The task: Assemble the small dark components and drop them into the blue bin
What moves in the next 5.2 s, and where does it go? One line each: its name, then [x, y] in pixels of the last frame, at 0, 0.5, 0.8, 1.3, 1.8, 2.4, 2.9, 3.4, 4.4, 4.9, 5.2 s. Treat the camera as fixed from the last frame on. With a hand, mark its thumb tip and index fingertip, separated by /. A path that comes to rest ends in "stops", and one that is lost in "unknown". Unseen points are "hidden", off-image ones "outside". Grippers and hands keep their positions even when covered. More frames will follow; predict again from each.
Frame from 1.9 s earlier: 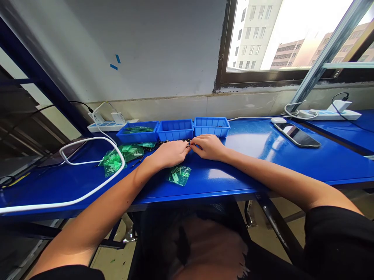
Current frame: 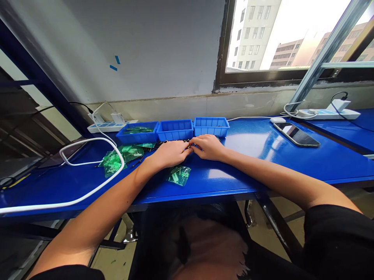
left hand: [191, 149]/[189, 151] [191, 149]/[188, 152] [191, 148]/[186, 153] [191, 148]/[187, 153] [192, 148]/[191, 152] [191, 147]/[190, 152] [193, 146]/[190, 153] [190, 141]/[188, 148] stops
right hand: [191, 147]/[189, 146] [191, 148]/[189, 148] [192, 149]/[191, 149] [193, 149]/[191, 148] [191, 153]/[192, 153] [193, 151]/[191, 151] [193, 149]/[188, 146] [189, 147]/[188, 146] [189, 148]/[184, 139] [189, 148]/[185, 142] [189, 148]/[186, 144]

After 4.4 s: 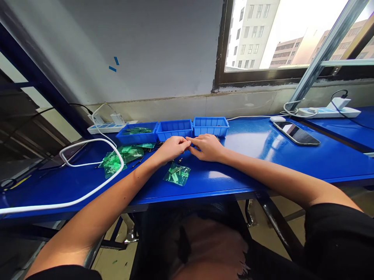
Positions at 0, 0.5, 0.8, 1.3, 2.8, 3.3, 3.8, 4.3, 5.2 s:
right hand: [189, 148]/[184, 139] [188, 148]/[184, 142] [189, 148]/[186, 144] [193, 147]/[187, 146] [191, 150]/[192, 151] [191, 148]/[191, 148] [191, 146]/[194, 150] stops

